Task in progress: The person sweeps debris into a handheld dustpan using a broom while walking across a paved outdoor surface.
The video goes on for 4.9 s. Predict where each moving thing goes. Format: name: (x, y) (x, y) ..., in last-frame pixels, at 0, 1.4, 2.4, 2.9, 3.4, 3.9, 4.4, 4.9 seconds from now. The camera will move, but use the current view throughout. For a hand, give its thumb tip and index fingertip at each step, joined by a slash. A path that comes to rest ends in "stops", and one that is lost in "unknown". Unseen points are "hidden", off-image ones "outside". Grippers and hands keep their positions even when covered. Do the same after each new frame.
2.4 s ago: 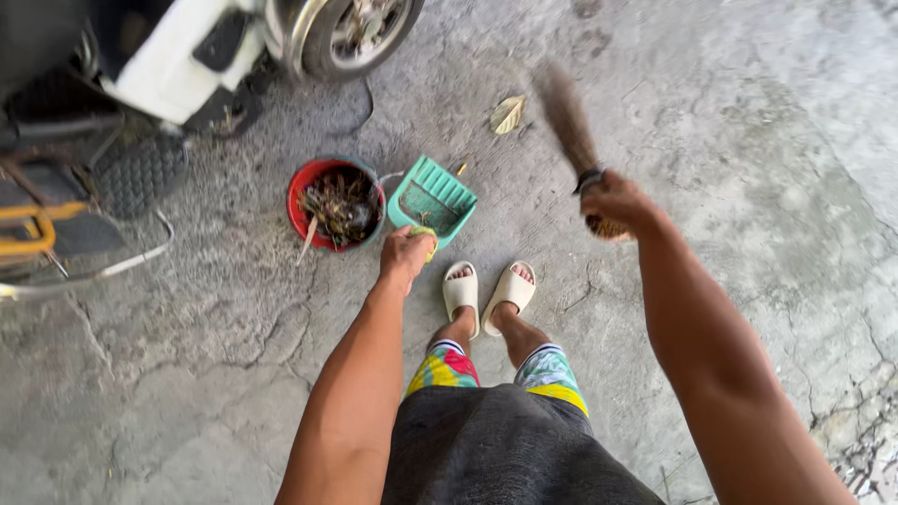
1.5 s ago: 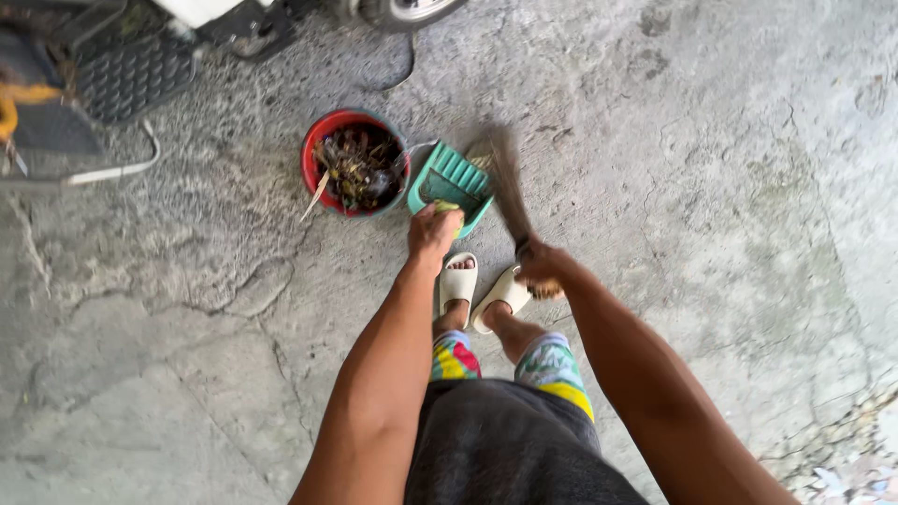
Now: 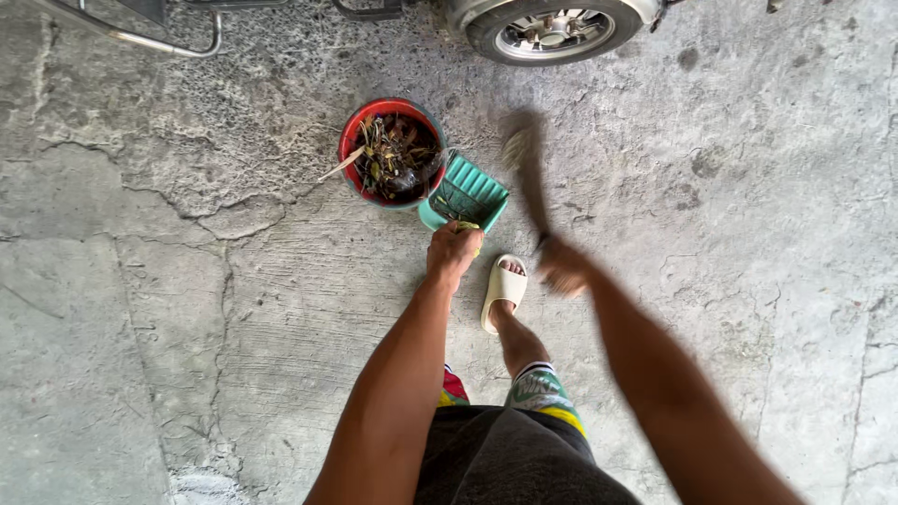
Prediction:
green long-handled dustpan: (464, 196) (480, 284) (279, 181) (245, 169) (416, 277) (746, 355) outside outside
brown stick broom: (535, 196) (525, 347) (345, 344) (342, 328) (473, 382) (754, 443) outside outside
dry yellowish leaf: (514, 147) (491, 220) (353, 150) (369, 150) (383, 150) (383, 150) (383, 150) hidden
left hand: (480, 233)/(476, 236) (445, 338)/(442, 335) (286, 353)/(281, 348) (278, 359)/(278, 346) (430, 393)/(427, 366) (691, 412)/(686, 401) (850, 344)/(832, 340) outside
right hand: (544, 274)/(546, 231) (520, 447)/(548, 392) (365, 450)/(390, 386) (364, 441)/(390, 370) outside/(513, 436) outside/(744, 480) (872, 459)/(876, 427) (894, 453)/outside

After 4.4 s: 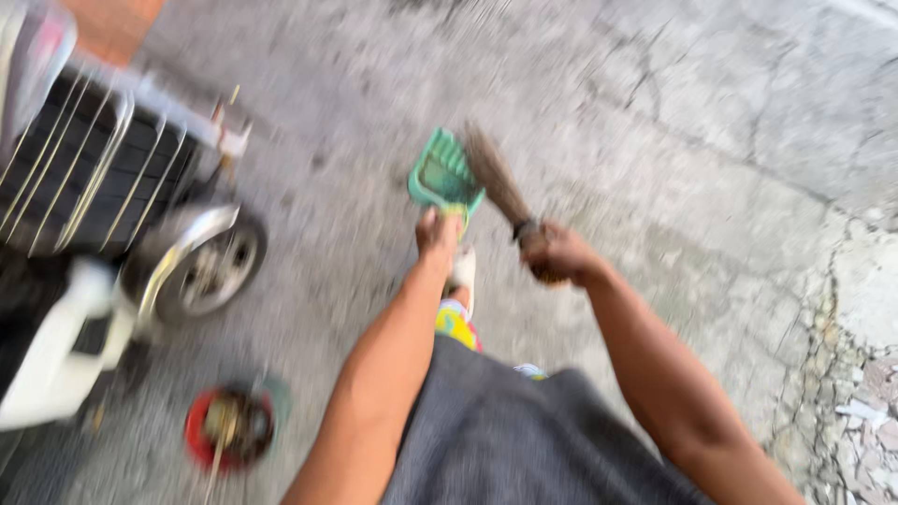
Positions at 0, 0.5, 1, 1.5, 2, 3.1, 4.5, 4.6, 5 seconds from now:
green long-handled dustpan: (446, 174) (527, 87) (548, 74) (558, 31) outside outside outside outside outside
brown stick broom: (508, 199) (605, 138) (578, 128) (601, 89) outside outside outside outside outside
left hand: (457, 213)/(453, 220) (534, 133)/(522, 122) (563, 79)/(544, 75) (569, 54)/(558, 55) outside/(552, 3) outside outside outside outside
right hand: (520, 257)/(524, 227) (616, 185)/(634, 166) (612, 164)/(601, 157) (592, 125)/(591, 132) (631, 37)/(636, 37) outside outside outside outside

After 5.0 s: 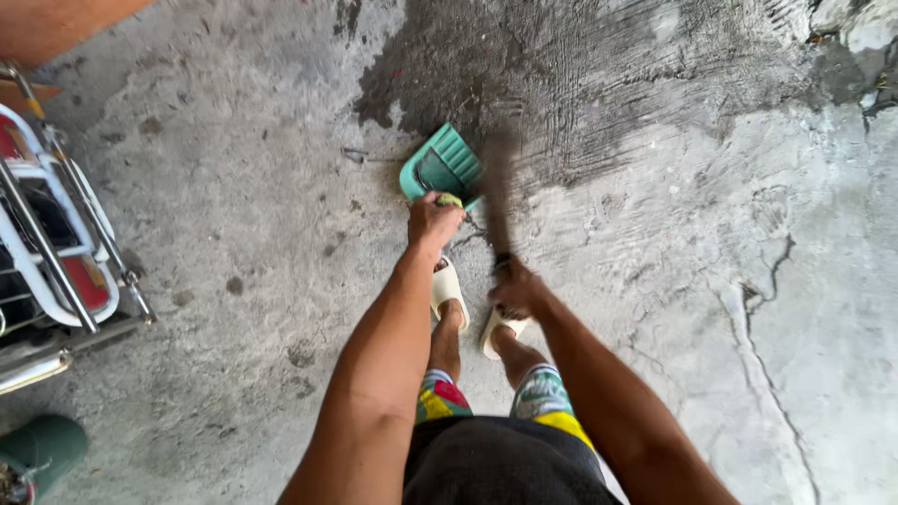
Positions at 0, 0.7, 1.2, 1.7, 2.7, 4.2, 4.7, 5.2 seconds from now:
green long-handled dustpan: (443, 167) (364, 136) (338, 53) outside outside (135, 36) (121, 92) (121, 146)
brown stick broom: (500, 213) (419, 208) (427, 74) outside outside outside (194, 51) (213, 115)
left hand: (462, 210)/(454, 202) (390, 170)/(381, 167) (359, 98)/(356, 99) (343, 15)/(336, 18) outside (170, 48)/(179, 64) (161, 100)/(169, 110) (155, 136)/(163, 149)
right hand: (500, 292)/(505, 257) (452, 267)/(457, 228) (473, 152)/(490, 105) (466, 45)/(472, 42) outside outside outside/(245, 10) (268, 98)/(255, 101)

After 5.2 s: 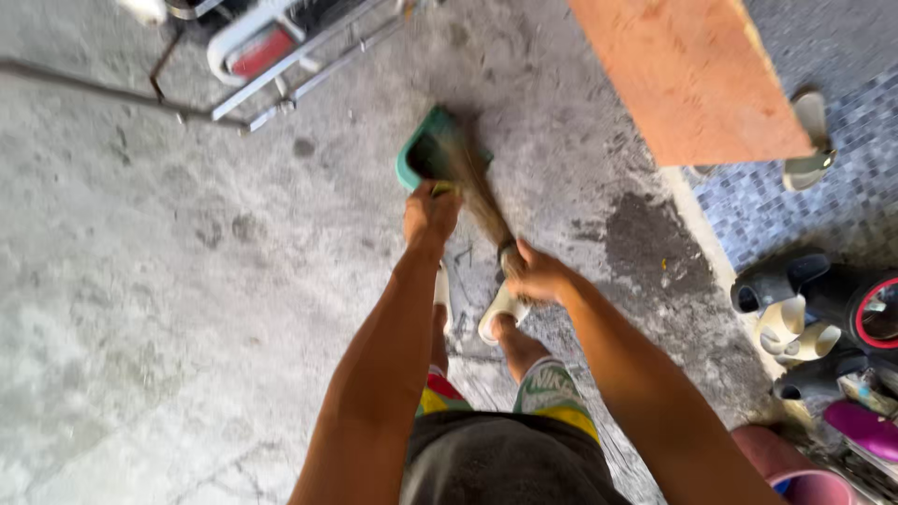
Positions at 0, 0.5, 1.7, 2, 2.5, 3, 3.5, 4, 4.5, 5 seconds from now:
green long-handled dustpan: (438, 151) (386, 133) (297, 157) (236, 212) (198, 251) (148, 244) (24, 222) outside outside outside
brown stick broom: (485, 208) (465, 164) (441, 107) (317, 213) (288, 262) (268, 225) (213, 194) (123, 184) outside outside
left hand: (455, 196)/(443, 188) (409, 180)/(399, 170) (313, 204)/(315, 201) (260, 245)/(263, 239) (225, 283)/(227, 277) (173, 270)/(177, 263) (60, 251)/(66, 245) (13, 259)/(23, 256) outside outside
right hand: (509, 281)/(505, 243) (480, 258)/(490, 216) (452, 175)/(459, 160) (393, 269)/(392, 241) (329, 307)/(330, 275) (325, 284)/(340, 227) (233, 281)/(246, 264) (147, 261)/(164, 235) outside outside

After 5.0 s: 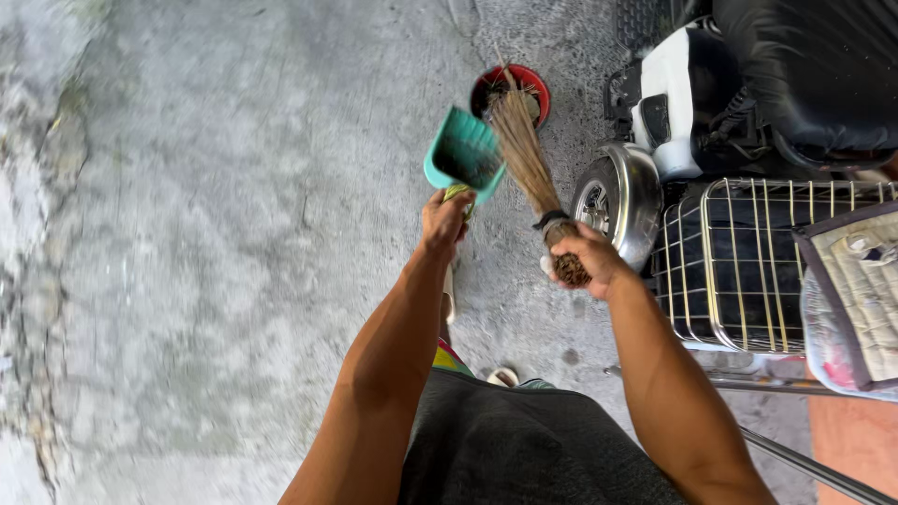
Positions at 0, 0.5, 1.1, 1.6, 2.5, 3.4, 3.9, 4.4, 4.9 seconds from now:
green long-handled dustpan: (466, 153) (481, 31) (503, 13) (500, 7) outside outside outside outside outside
brown stick broom: (535, 175) (547, 125) (535, 113) (546, 103) outside outside outside outside outside
left hand: (468, 196)/(466, 196) (463, 168)/(466, 165) (464, 171)/(466, 174) (493, 162)/(493, 158) outside outside outside outside outside
right hand: (555, 249)/(555, 226) (538, 181)/(548, 176) (532, 181)/(558, 167) (546, 168)/(571, 152) outside outside outside outside outside

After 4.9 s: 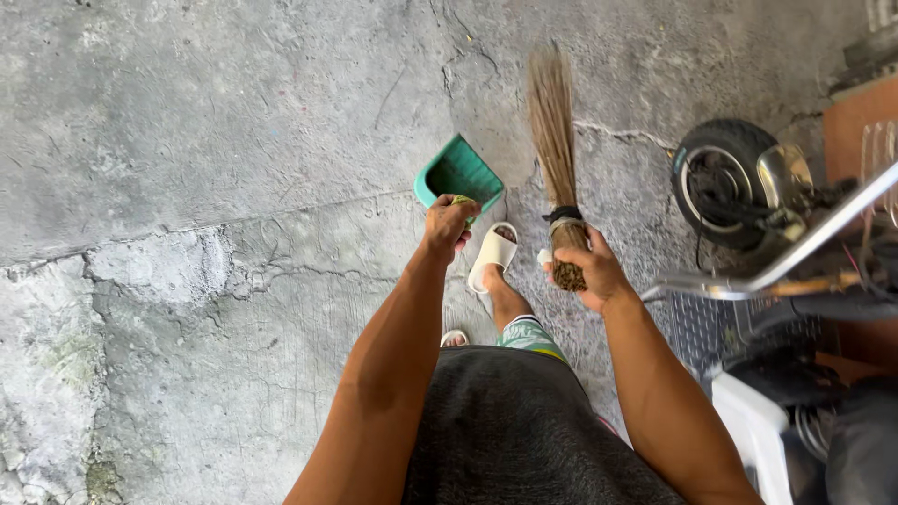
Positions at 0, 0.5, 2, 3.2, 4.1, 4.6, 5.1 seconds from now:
green long-handled dustpan: (459, 177) (447, 78) outside outside outside outside outside
brown stick broom: (558, 168) (574, 98) outside outside outside outside outside
left hand: (477, 208)/(467, 206) (451, 128)/(444, 125) outside outside outside outside outside
right hand: (558, 250)/(564, 226) (586, 154)/(593, 136) (471, 35)/(477, 31) outside outside outside outside

